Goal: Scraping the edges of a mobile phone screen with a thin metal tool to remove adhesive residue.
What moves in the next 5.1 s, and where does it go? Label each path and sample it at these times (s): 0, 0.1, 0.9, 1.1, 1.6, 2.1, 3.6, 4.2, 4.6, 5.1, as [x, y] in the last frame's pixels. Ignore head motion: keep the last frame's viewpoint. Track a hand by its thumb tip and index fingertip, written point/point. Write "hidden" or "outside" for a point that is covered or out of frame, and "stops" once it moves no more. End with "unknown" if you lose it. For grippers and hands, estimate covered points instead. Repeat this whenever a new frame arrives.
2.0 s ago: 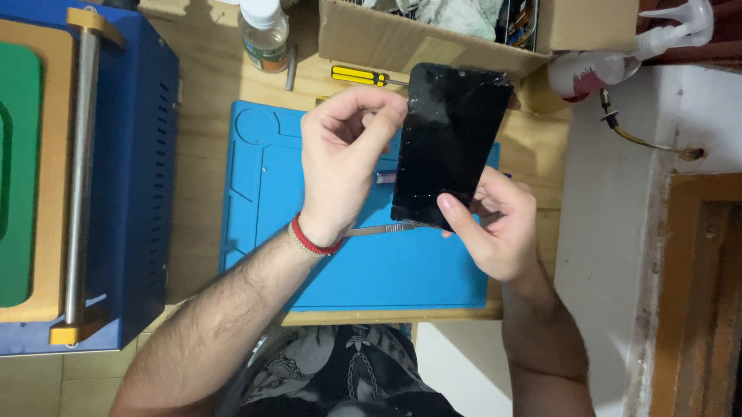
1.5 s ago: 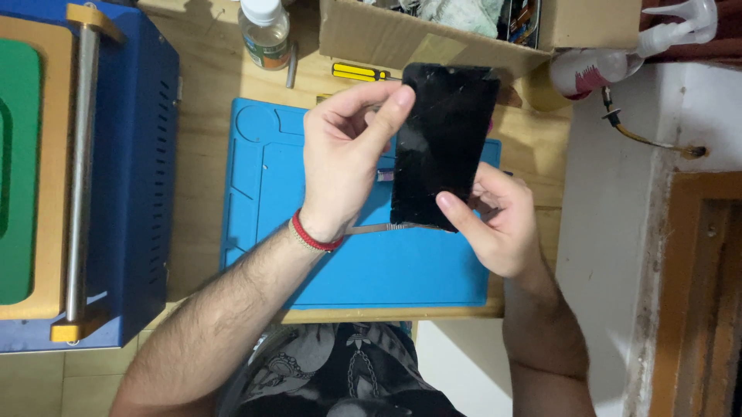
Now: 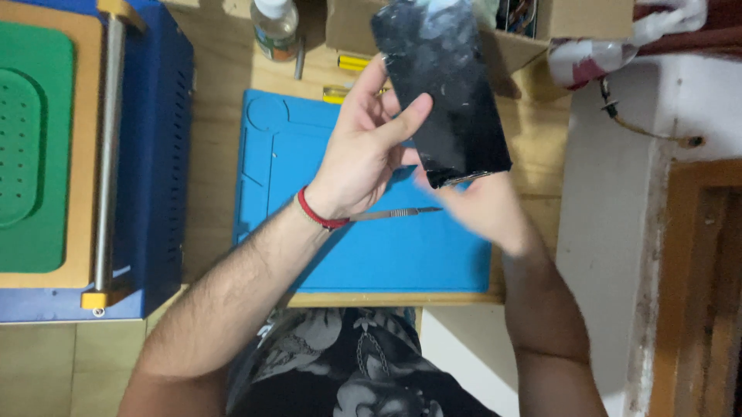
black phone screen: [444, 90] [437, 82] [392, 63] [389, 58] [450, 141] [489, 164] [415, 126] [409, 132] [407, 129] [402, 135]
thin metal scraping tool: [388, 214] [388, 214] [396, 220] [395, 222] [567, 166] [572, 117] [572, 174] [554, 204] [539, 213] [534, 214]
left hand: [425, 103]/[425, 53] [420, 97]/[415, 46] [387, 74]/[365, 41] [408, 82]/[358, 24] [464, 144]/[467, 118] [387, 98]/[483, 73] [473, 161]/[473, 135] [472, 163]/[478, 149] [473, 162]/[481, 149] [473, 166]/[478, 159]
right hand: [419, 171]/[431, 124] [398, 204]/[404, 178] [398, 218]/[401, 217] [412, 218]/[399, 221] [526, 185]/[529, 175] [534, 132]/[540, 139] [514, 161]/[531, 165] [519, 183]/[540, 192] [501, 193]/[528, 195] [504, 202]/[522, 193]

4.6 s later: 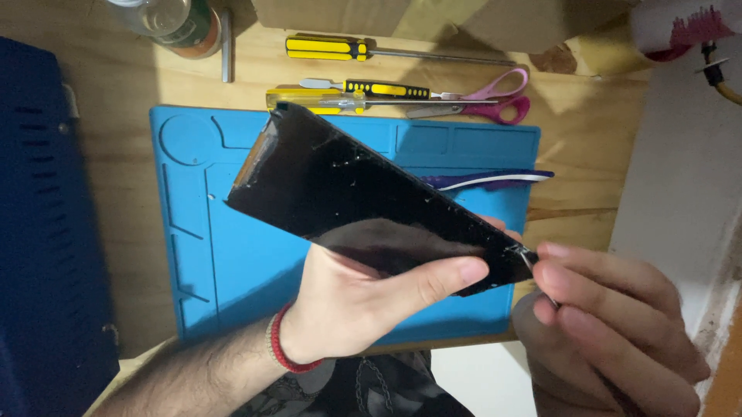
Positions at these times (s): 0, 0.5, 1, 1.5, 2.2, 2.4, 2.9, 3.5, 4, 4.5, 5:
black phone screen: [371, 206] [364, 214] [373, 206] [389, 212] [374, 203] [376, 205] [382, 204] [374, 225] [392, 204] [372, 202] [370, 197]
thin metal scraping tool: [589, 359] [580, 357] [561, 348] [592, 360] [575, 348] [577, 346] [582, 320] [588, 289] [545, 247] [658, 302] [684, 367]
left hand: [481, 274]/[495, 246] [479, 282]/[489, 260] [477, 279]/[487, 245] [481, 279]/[484, 246] [479, 275]/[486, 243] [481, 276]/[486, 240] [482, 275]/[492, 235] [478, 268]/[484, 253] [477, 276]/[473, 238] [478, 265]/[492, 249] [474, 256]/[486, 228]
right hand: [527, 297]/[572, 317] [531, 312]/[561, 312] [522, 288]/[559, 315] [555, 278]/[592, 317] [523, 289]/[567, 313] [528, 280]/[569, 311] [583, 274]/[621, 286] [530, 235]/[537, 225] [485, 193]/[484, 201] [658, 243]/[555, 223] [686, 361]/[632, 255]

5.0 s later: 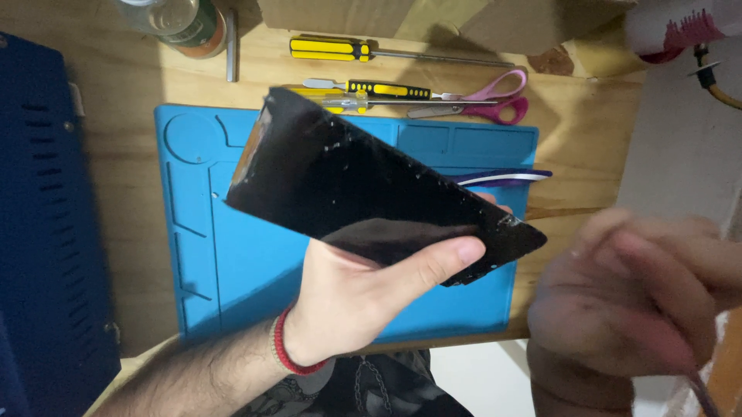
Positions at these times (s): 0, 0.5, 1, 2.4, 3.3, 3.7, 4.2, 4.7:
black phone screen: [371, 193] [381, 183] [366, 178] [365, 182] [359, 188] [359, 186] [361, 187] [367, 185]
thin metal scraping tool: [678, 357] [688, 347] [585, 315] [587, 312] [560, 320] [556, 321] [551, 319] [550, 317]
left hand: [473, 251]/[484, 223] [468, 244]/[465, 213] [461, 232]/[458, 228] [462, 235]/[462, 238] [465, 242]/[463, 237] [464, 240]/[461, 248] [464, 239]/[454, 208] [463, 232]/[452, 214]
right hand: [679, 350]/[627, 249] [676, 285]/[668, 315] [531, 266]/[547, 254] [545, 273]/[558, 257] [526, 258]/[536, 268] [532, 245]/[526, 263] [527, 237]/[524, 261] [527, 239]/[524, 259]

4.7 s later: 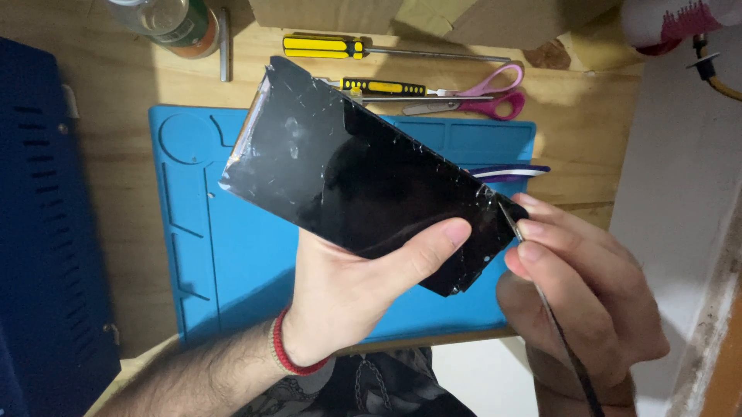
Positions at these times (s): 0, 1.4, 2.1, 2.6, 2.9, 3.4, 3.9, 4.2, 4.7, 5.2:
black phone screen: [363, 182] [370, 206] [364, 227] [363, 236] [366, 195] [370, 181] [379, 197] [370, 209] [387, 190] [385, 192]
thin metal scraping tool: [550, 313] [632, 307] [624, 307] [612, 289] [592, 264] [657, 285] [506, 236] [671, 276] [672, 314] [639, 349]
left hand: [461, 228]/[449, 210] [478, 261]/[488, 237] [481, 263]/[489, 252] [483, 263]/[491, 240] [475, 258]/[481, 243] [465, 246]/[461, 217] [469, 274]/[475, 234] [471, 280]/[485, 262] [470, 256]/[484, 243] [471, 263]/[486, 240]
right hand: [526, 235]/[523, 255] [615, 265]/[568, 236] [540, 257]/[548, 253] [536, 255]/[550, 239] [541, 233]/[540, 224] [641, 171]/[658, 180] [465, 211]/[448, 220] [723, 235]/[624, 134] [605, 312]/[600, 279] [539, 319]/[560, 283]

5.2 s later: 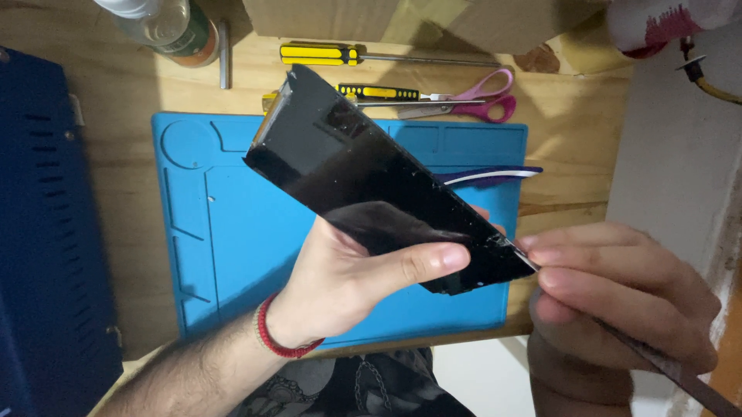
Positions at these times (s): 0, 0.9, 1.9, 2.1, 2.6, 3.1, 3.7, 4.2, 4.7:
black phone screen: [380, 191] [381, 186] [392, 194] [390, 194] [397, 204] [393, 204] [389, 201] [382, 191] [384, 185]
thin metal scraping tool: [626, 338] [605, 339] [609, 350] [592, 367] [572, 371] [568, 372] [564, 371] [563, 365] [608, 353]
left hand: [463, 257]/[477, 236] [464, 247]/[473, 223] [462, 261]/[474, 226] [459, 271]/[473, 234] [459, 279]/[475, 253] [457, 280]/[477, 254] [458, 278]/[473, 253] [458, 266]/[469, 233] [457, 255]/[467, 220]
right hand: [531, 313]/[550, 277] [537, 326]/[534, 272] [540, 319]/[541, 291] [532, 329]/[532, 304] [530, 348]/[533, 325] [516, 342]/[527, 322] [518, 341]/[526, 320] [516, 320]/[521, 308] [542, 339]/[535, 293]

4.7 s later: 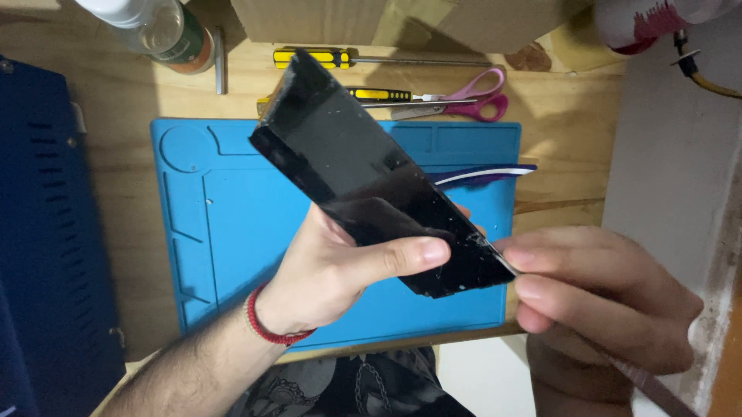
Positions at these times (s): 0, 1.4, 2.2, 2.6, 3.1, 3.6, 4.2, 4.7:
black phone screen: [373, 185] [262, 114] [283, 122] [289, 124] [290, 130] [288, 124] [354, 161] [365, 165]
thin metal scraping tool: [597, 347] [434, 233] [573, 195] [473, 192] [490, 152] [513, 151] [568, 202] [633, 263]
left hand: [445, 252]/[456, 218] [317, 130]/[313, 84] [342, 154]/[341, 97] [345, 155]/[353, 98] [352, 159]/[353, 133] [348, 157]/[356, 104] [441, 237]/[447, 223] [449, 246]/[448, 210]
right hand: [534, 335]/[524, 289] [396, 210]/[390, 189] [521, 186]/[498, 186] [426, 180]/[421, 178] [447, 150]/[443, 156] [466, 143]/[458, 139] [634, 216]/[641, 190] [607, 231]/[631, 251]

